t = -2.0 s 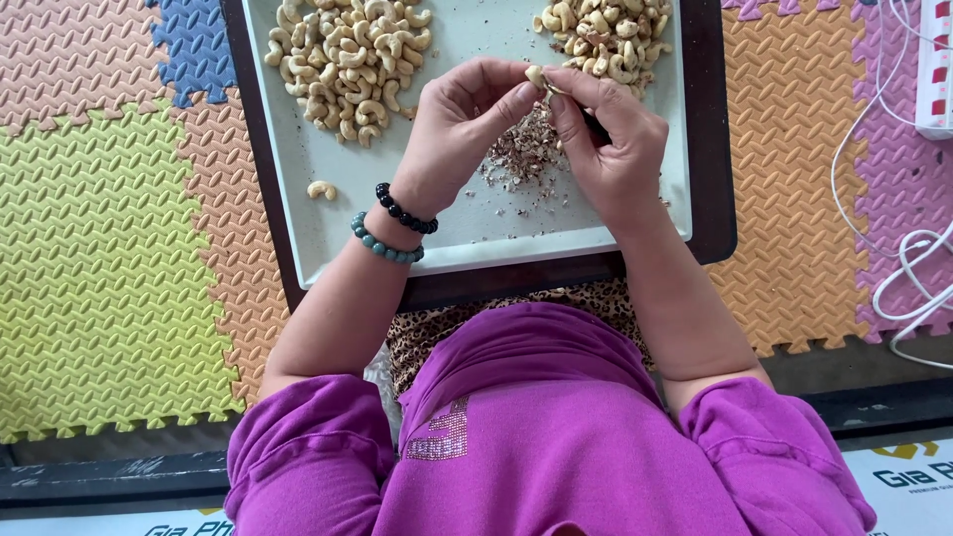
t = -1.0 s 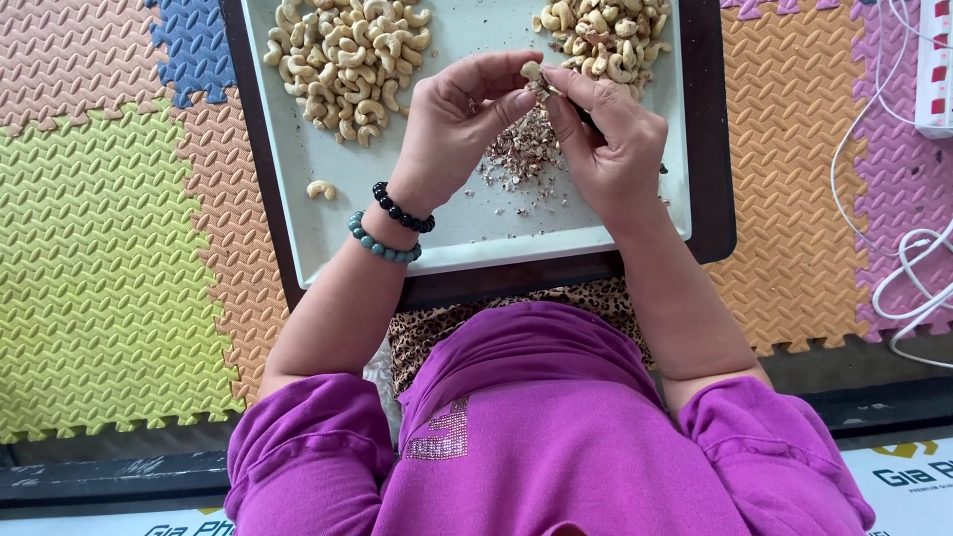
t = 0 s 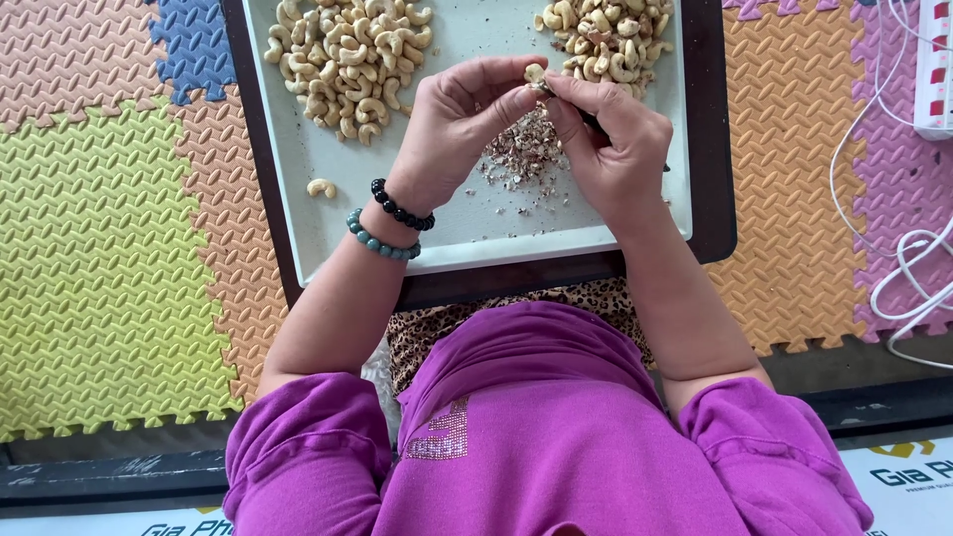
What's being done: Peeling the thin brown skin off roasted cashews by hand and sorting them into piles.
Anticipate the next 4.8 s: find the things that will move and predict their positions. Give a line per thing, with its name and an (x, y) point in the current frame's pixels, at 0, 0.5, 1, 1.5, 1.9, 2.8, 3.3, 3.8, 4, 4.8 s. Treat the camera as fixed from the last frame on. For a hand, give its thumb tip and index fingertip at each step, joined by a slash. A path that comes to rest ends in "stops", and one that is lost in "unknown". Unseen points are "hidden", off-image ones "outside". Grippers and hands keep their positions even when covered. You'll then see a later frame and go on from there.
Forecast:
cashew with bits of brown skin: (536, 77) (535, 77) (540, 79) (539, 75) (537, 72) (532, 81) (536, 79) (538, 88) (537, 90) (546, 93)
right hand: (548, 103)/(554, 80) (544, 106)/(551, 73) (552, 100)/(557, 70) (549, 101)/(558, 71) (551, 104)/(559, 76) (546, 105)/(553, 77) (552, 107)/(558, 90) (553, 116)/(557, 98) (551, 121)/(556, 102) (553, 116)/(570, 97)

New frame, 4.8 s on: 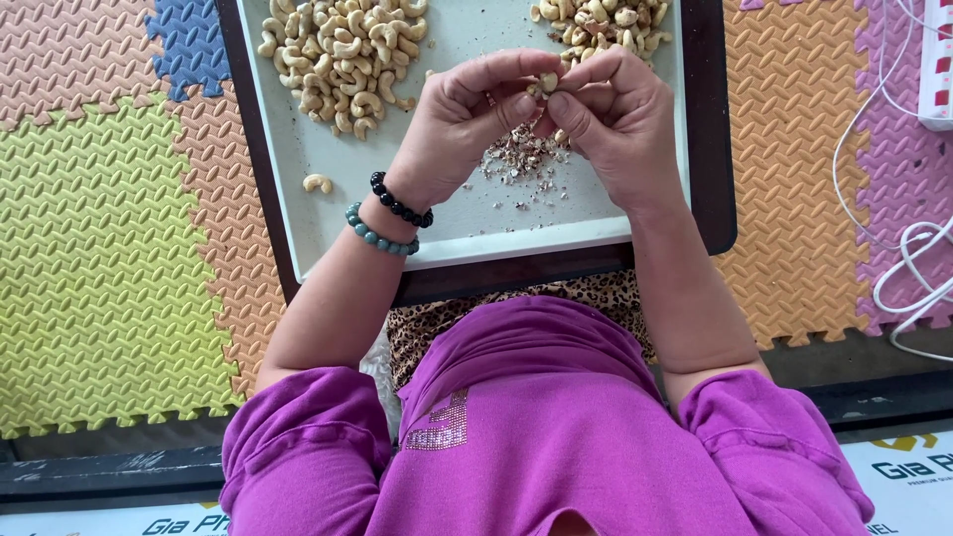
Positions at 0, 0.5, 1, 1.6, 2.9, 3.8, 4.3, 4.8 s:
cashew with bits of brown skin: (545, 85) (527, 69) (532, 72) (534, 73) (520, 68) (524, 69) stops
left hand: (535, 108)/(547, 61) (529, 96)/(521, 47) (536, 97)/(530, 51) (537, 102)/(532, 55) (525, 95)/(511, 50) (512, 85)/(518, 52) (511, 81)/(522, 49) (507, 77)/(524, 48)
right hand: (552, 108)/(569, 89) (543, 102)/(550, 71) stops

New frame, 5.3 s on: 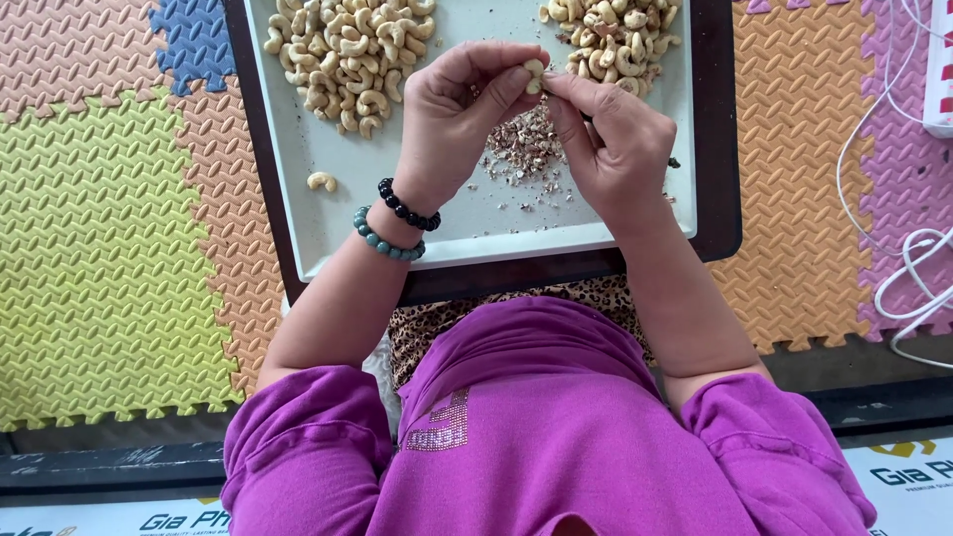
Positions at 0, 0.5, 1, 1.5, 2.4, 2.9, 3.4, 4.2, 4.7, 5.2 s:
small black-handled peeling knife: (590, 121) (598, 119) (606, 123) (602, 113) (609, 116) (622, 116) (630, 116) (655, 104) (631, 116) (599, 119)
cashew with bits of brown skin: (533, 76) (535, 75) (547, 76) (542, 67) (547, 66) (527, 56) hidden hidden hidden hidden
cashew with bits of brown skin: hidden hidden hidden hidden hidden hidden hidden hidden (542, 50) (532, 76)
left hand: (525, 81)/(530, 53) (521, 77)/(537, 53) (523, 81)/(537, 64) (521, 78)/(529, 80) (528, 83)/(541, 76) (511, 77)/(514, 61) unknown
right hand: (550, 101)/(553, 78) (552, 92)/(553, 72) (556, 101)/(559, 69) (562, 87)/(566, 60) (564, 79)/(567, 58) (581, 78)/(582, 57) (599, 73)/(596, 54) (624, 62)/(627, 40) (583, 79)/(596, 60) (543, 106)/(556, 64)

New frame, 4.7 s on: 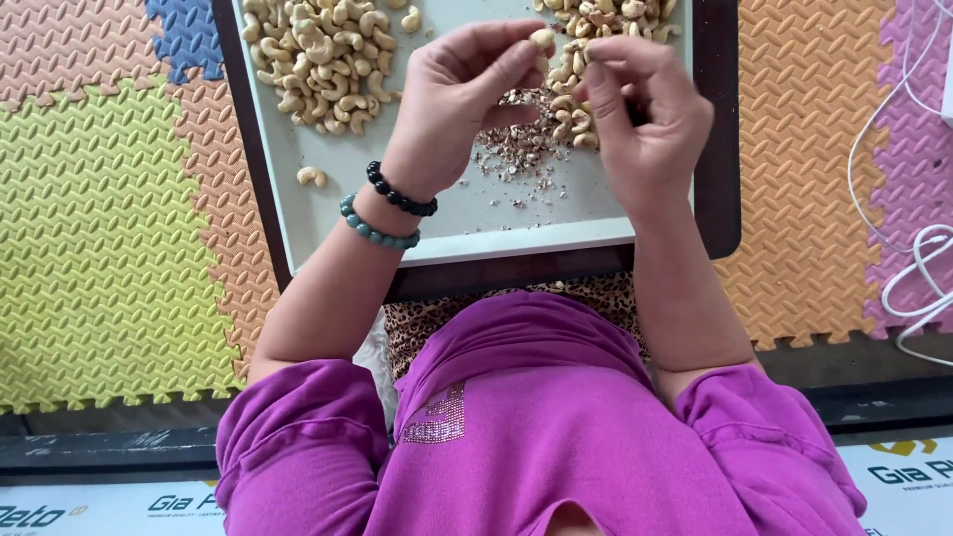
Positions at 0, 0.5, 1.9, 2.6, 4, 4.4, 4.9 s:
small black-handled peeling knife: (633, 107) (600, 110) (583, 113) (597, 105) (589, 106) (595, 109) (585, 111)
cashew with bits of brown skin: (542, 40) (532, 66) (520, 69) (525, 47) (534, 58) (531, 61) (531, 70)
left hand: (528, 59)/(539, 27) (511, 67)/(534, 38) (518, 82)/(530, 53) (510, 67)/(519, 28) (525, 84)/(532, 39) (527, 92)/(527, 41) (531, 100)/(529, 56)
right hand: (585, 69)/(597, 49) (544, 97)/(556, 54) (537, 91)/(533, 71) (545, 75)/(550, 37) (543, 68)/(547, 45) (546, 81)/(551, 47) (539, 89)/(546, 54)

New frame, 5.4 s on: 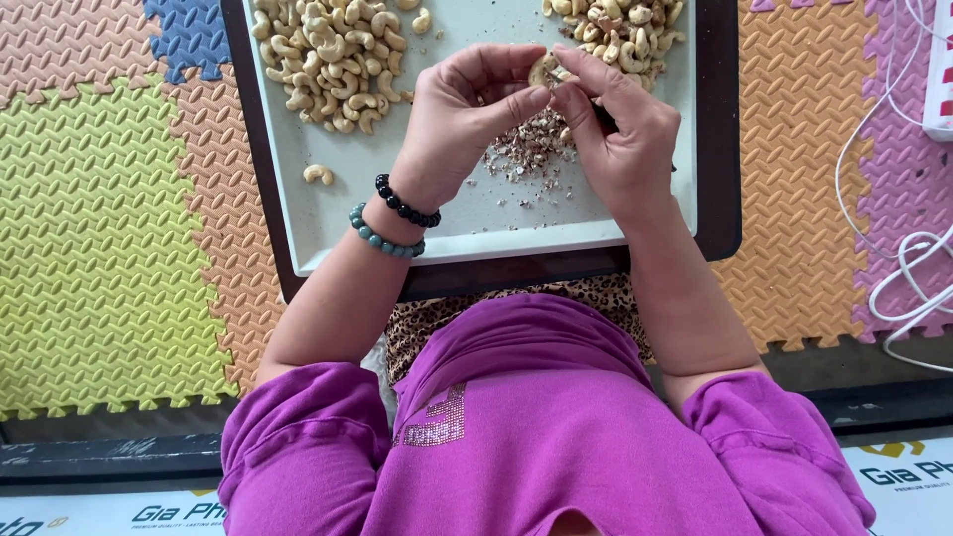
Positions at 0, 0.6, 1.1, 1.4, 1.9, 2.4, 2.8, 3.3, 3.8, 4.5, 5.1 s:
left hand: (540, 101)/(538, 53) (536, 92)/(537, 49) (522, 73)/(533, 46) (520, 71)/(531, 55) (526, 73)/(536, 61) (520, 75)/(536, 61) (521, 71)/(530, 47) (524, 77)/(529, 51) (539, 94)/(536, 60) (542, 87)/(532, 89) (543, 92)/(533, 91)
right hand: (552, 92)/(565, 48) (562, 82)/(563, 53) (543, 105)/(550, 66) (540, 100)/(546, 72) (539, 106)/(547, 78) (556, 86)/(547, 67) (551, 97)/(549, 69) (556, 87)/(564, 49) (560, 86)/(568, 50) (552, 85)/(552, 67) (554, 87)/(557, 63)

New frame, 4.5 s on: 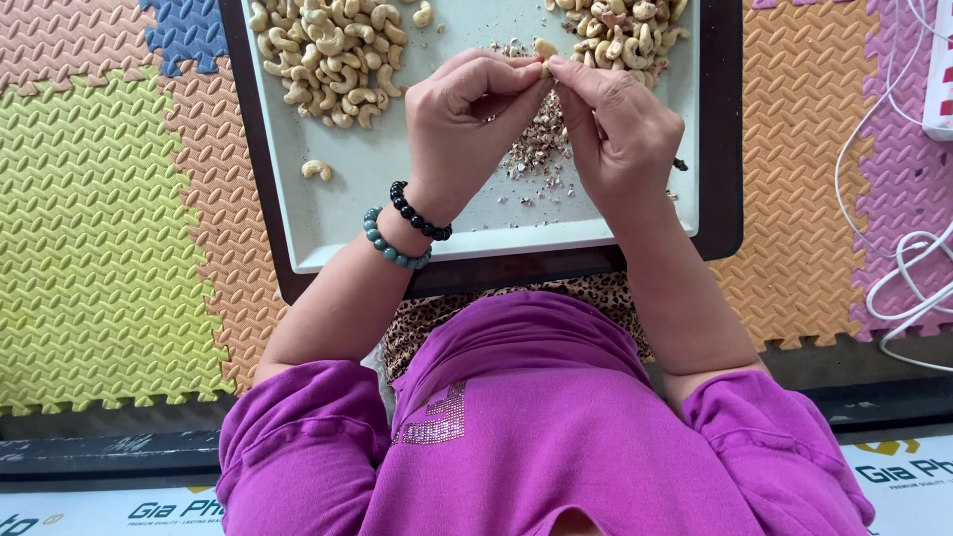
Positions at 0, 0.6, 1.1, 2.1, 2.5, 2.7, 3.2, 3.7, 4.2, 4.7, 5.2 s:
small black-handled peeling knife: (600, 116) (604, 113) (603, 113) (601, 116) (605, 116) (606, 113) (602, 114) (620, 125) (616, 135) (636, 117) (659, 98)
cashew with bits of brown skin: (545, 57) (548, 58) (547, 60) (546, 68) (548, 66) (548, 69) (543, 67) (553, 84) (545, 83) hidden hidden
left hand: (545, 85)/(535, 87) (546, 90)/(535, 89) (546, 92)/(539, 81) (525, 81)/(539, 80) (526, 76)/(543, 74) (525, 79)/(542, 77) (516, 73)/(540, 54) (532, 96)/(547, 79) (538, 105)/(545, 77) (378, 16)/(361, 28) (531, 93)/(548, 91)
right hand: (554, 83)/(555, 65) (557, 85)/(560, 61) (560, 83)/(561, 62) (557, 82)/(559, 60) (559, 83)/(564, 55) (565, 74)/(565, 53) (566, 91)/(569, 61) (578, 88)/(579, 67) (569, 111)/(570, 80) (595, 77)/(598, 58) (640, 54)/(647, 31)

